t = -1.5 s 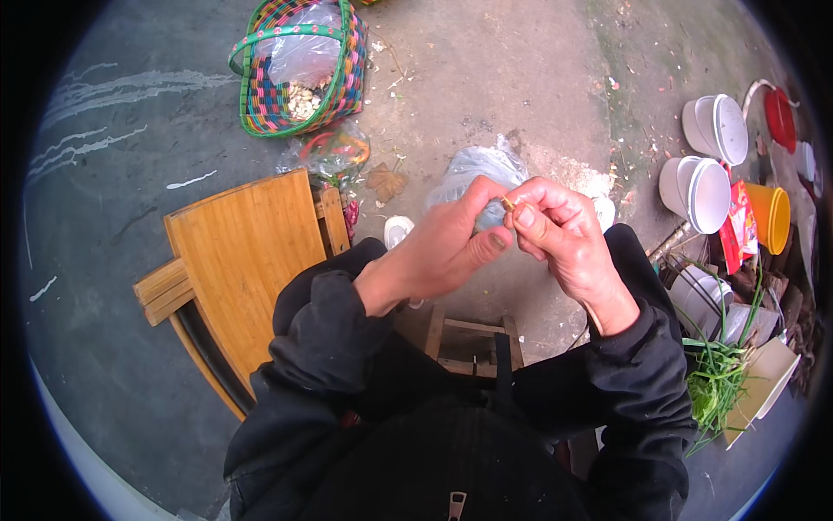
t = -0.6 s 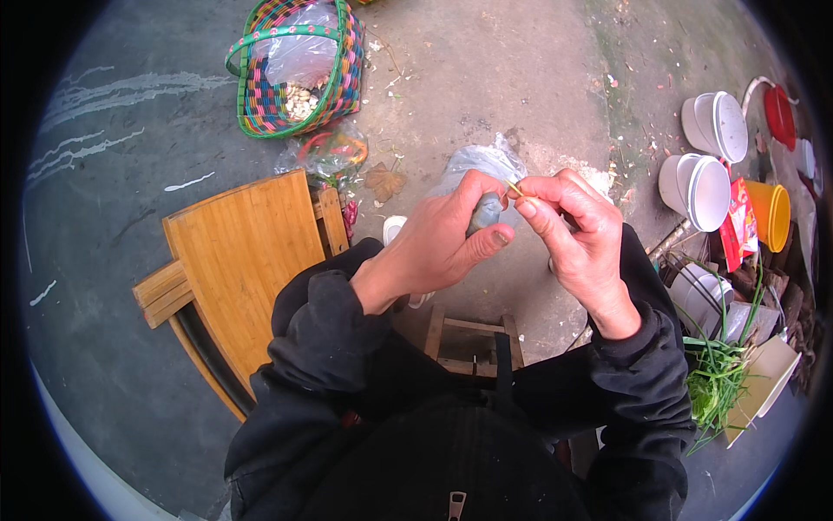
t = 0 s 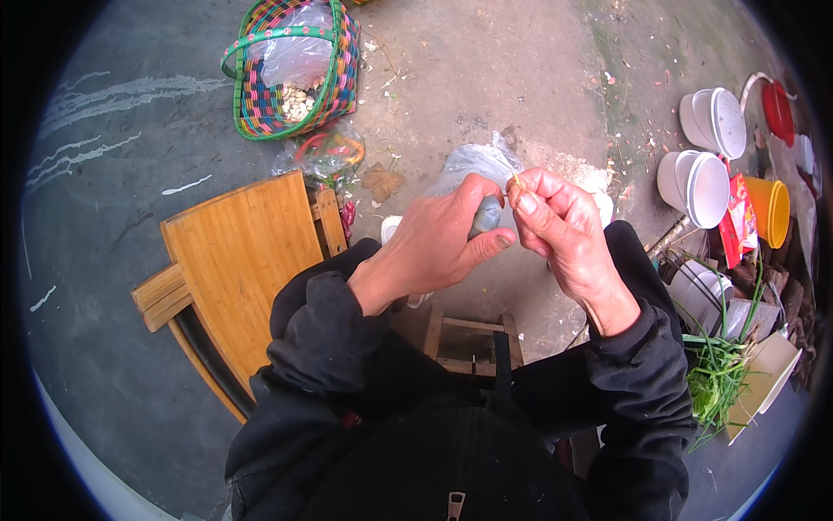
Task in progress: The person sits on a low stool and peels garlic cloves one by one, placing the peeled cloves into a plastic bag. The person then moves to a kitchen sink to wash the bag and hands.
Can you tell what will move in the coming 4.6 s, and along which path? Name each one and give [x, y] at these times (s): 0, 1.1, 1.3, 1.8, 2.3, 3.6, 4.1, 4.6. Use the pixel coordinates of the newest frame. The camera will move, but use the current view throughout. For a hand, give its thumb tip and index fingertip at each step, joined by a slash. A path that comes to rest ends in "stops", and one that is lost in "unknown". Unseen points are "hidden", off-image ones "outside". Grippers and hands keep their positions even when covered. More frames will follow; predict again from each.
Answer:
wooden toothpick: [515, 178] [502, 207] [509, 197] [498, 201] [523, 193] hidden [522, 222] hidden
clear plastic bag of shrimp: [475, 171] [475, 171] [475, 171] [475, 171] [475, 171] [475, 171] [472, 193] [474, 185]
gray raw shrimp: [487, 214] [486, 213] [485, 214] [487, 219] [484, 214] [384, 201] hidden hidden
left hand: [514, 240]/[492, 194] [515, 235]/[494, 199] [516, 240]/[497, 199] [515, 245]/[502, 201] [512, 243]/[495, 201] [390, 179]/[394, 187] [468, 204]/[471, 203] [435, 179]/[442, 183]
right hand: [520, 193]/[503, 199] [518, 221]/[512, 211] [524, 211]/[518, 204] [514, 210]/[511, 196] [519, 211]/[518, 209] [626, 152]/[636, 119] [530, 222]/[530, 218] [547, 203]/[543, 199]

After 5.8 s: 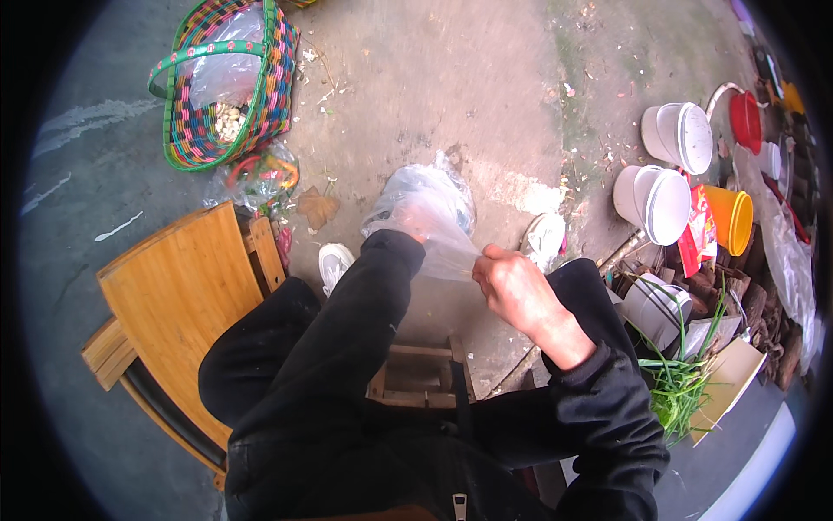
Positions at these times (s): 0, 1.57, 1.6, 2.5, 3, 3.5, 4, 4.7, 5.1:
wooden toothpick: hidden [457, 263] [458, 267] [476, 279] [483, 267] [458, 299] [456, 300] [457, 302] [454, 292]
clear plastic bag of shrimp: [427, 212] [427, 236] stops
gray raw shrimp: hidden [422, 265] [423, 269] [442, 303] [443, 285] [438, 296] [431, 288] [439, 292] [443, 284]
left hand: [438, 199]/[440, 195] [467, 303]/[449, 205] [471, 311]/[453, 209] [414, 368]/[490, 236] [466, 350]/[477, 221] [437, 366]/[461, 247] [455, 343]/[448, 250] [463, 337]/[446, 251] [441, 313]/[458, 267]
right hand: [490, 285]/[487, 281] [452, 293]/[439, 269] [449, 299]/[434, 274] [460, 316]/[452, 291] [468, 298]/[484, 266] [478, 317]/[476, 307] [482, 322]/[477, 310] [480, 322]/[475, 311] [462, 311]/[455, 306]

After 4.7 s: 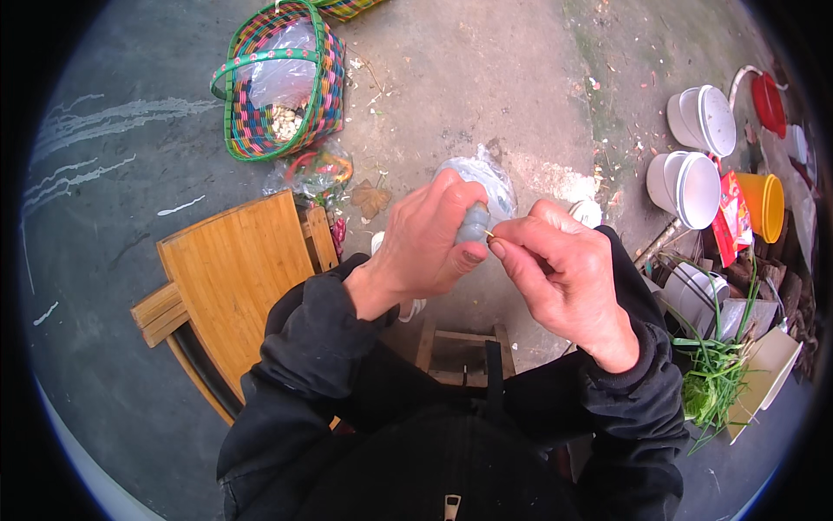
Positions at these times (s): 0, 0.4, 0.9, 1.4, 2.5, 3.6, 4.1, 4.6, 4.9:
wooden toothpick: [488, 233] [485, 224] [493, 217] [484, 230] [498, 206] [514, 200] [508, 201] [496, 211] [510, 202]
left hand: [492, 257]/[479, 197] [472, 230]/[489, 211] [464, 240]/[479, 205] [492, 260]/[481, 197] [493, 253]/[482, 208] [500, 248]/[481, 208] stops
right hand: [508, 253]/[503, 239] [492, 240]/[486, 237] [508, 234]/[500, 235] [502, 247]/[498, 243] [508, 225]/[502, 215] [514, 216]/[502, 218] [507, 218]/[505, 203] [504, 222]/[502, 210] [505, 215]/[498, 218]

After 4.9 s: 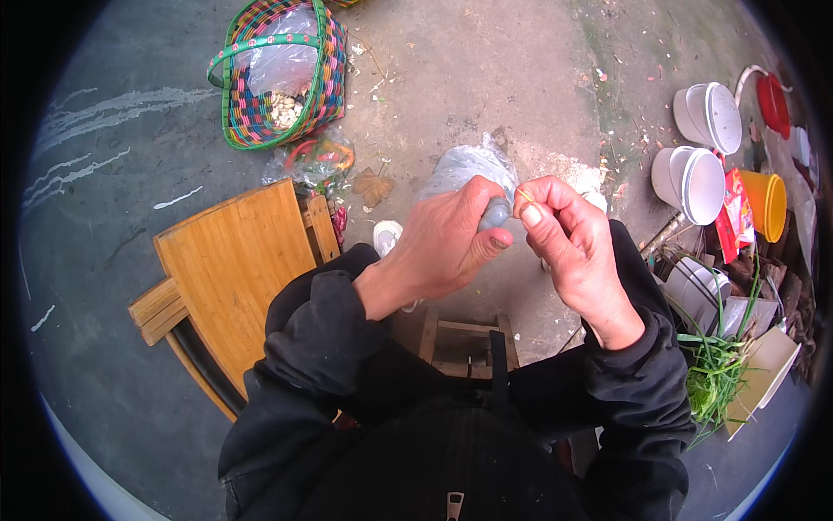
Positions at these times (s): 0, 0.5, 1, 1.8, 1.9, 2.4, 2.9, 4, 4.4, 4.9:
clear plastic bag of shrimp: [470, 171] [470, 171] [470, 171] [465, 196] [469, 193] [466, 194] [458, 193] [469, 183] [468, 212] [459, 184]
gray raw shrimp: [495, 214] [490, 211] [451, 171] hidden hidden hidden hidden hidden hidden hidden
gray raw shrimp: hidden hidden hidden hidden hidden hidden hidden hidden [462, 226] [479, 210]
left hand: [515, 242]/[496, 199] [513, 237]/[493, 197] [456, 175]/[452, 172] [430, 181]/[437, 193] [449, 189]/[450, 197] [440, 183]/[443, 186] [478, 206]/[486, 198] [478, 203]/[476, 198] [451, 236]/[454, 235] [476, 231]/[470, 209]
right hand: [521, 209]/[512, 212] [531, 205]/[518, 212] [565, 167]/[554, 154] [519, 230]/[524, 215] [536, 230]/[537, 218] [518, 251]/[514, 247] [527, 213]/[521, 209] [528, 249]/[524, 247] [534, 208]/[530, 205] [505, 223]/[495, 195]

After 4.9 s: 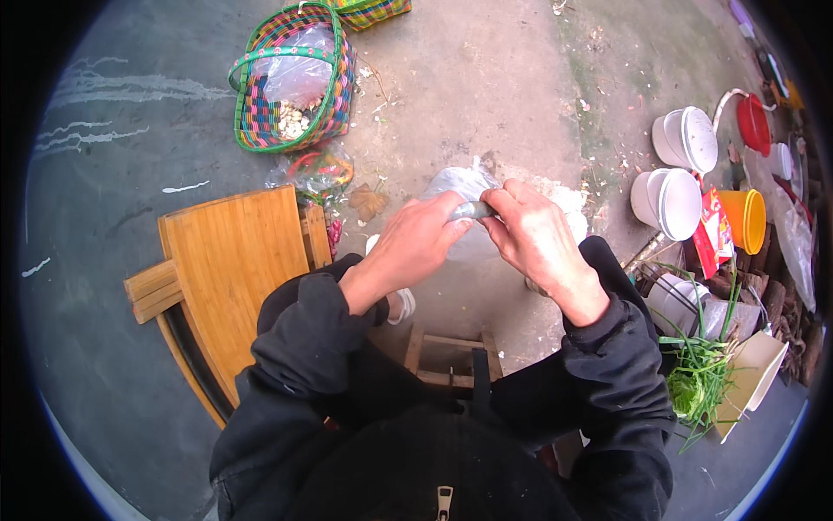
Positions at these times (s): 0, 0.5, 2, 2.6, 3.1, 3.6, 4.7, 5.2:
wooden toothpick: hidden hidden [473, 222] [473, 226] [479, 217] [477, 210] [501, 185] [506, 187]
gray raw shrimp: [471, 210] [456, 203] [452, 217] [458, 223] [462, 214] [457, 209] [467, 220] [467, 220]
left hand: [468, 228]/[463, 210] [486, 200]/[494, 170] [486, 258]/[458, 210] [497, 266]/[458, 210] [494, 238]/[471, 206] [490, 239]/[463, 201] [499, 250]/[470, 208] [500, 251]/[468, 208]
right hand: [494, 222]/[486, 196] [477, 218]/[472, 185] [495, 237]/[488, 227] [491, 239]/[485, 229] [485, 223]/[476, 226] [488, 221]/[483, 224] [502, 194]/[492, 207] [504, 198]/[499, 200]

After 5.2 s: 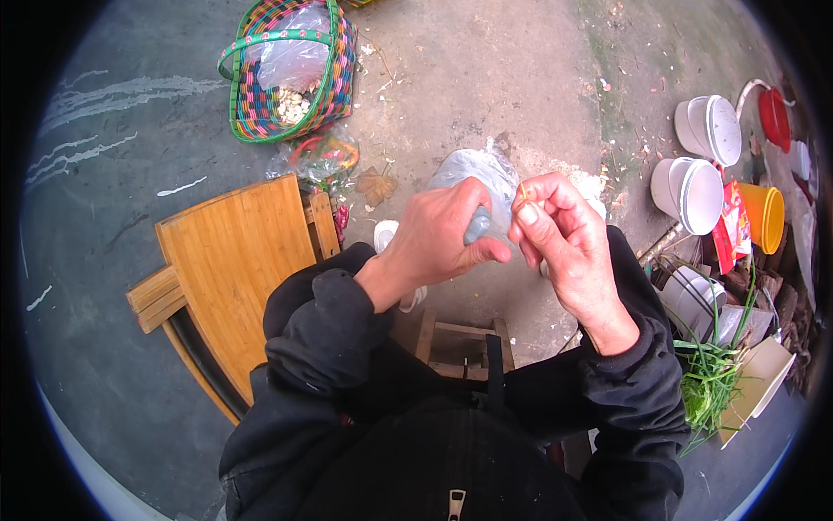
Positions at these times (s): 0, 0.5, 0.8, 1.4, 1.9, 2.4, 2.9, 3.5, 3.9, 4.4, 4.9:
wooden toothpick: [523, 193] [481, 214] [495, 209] [508, 211] [500, 204] [491, 217] [502, 222] [509, 211] [522, 206] [552, 201] hidden
gray raw shrimp: [478, 225] [471, 229] [468, 226] [472, 227] [472, 228] [471, 227] [466, 226] [468, 227] [465, 223] [459, 220] [401, 202]
left hand: [514, 264]/[479, 210] [502, 262]/[482, 216] [500, 261]/[478, 215] [506, 267]/[476, 212] [506, 270]/[470, 213] [505, 270]/[464, 211] [491, 255]/[475, 216] [488, 254]/[477, 224] [486, 253]/[473, 220] [482, 246]/[466, 217] [415, 201]/[408, 207]
right hand: [521, 208]/[515, 207] [501, 231]/[491, 208] [500, 227]/[490, 212] [508, 217]/[498, 216] [506, 215]/[499, 212] [492, 230]/[482, 235] [493, 232]/[484, 213] [493, 216]/[480, 217] [499, 207]/[490, 222] [531, 201]/[527, 214] [583, 145]/[580, 154]

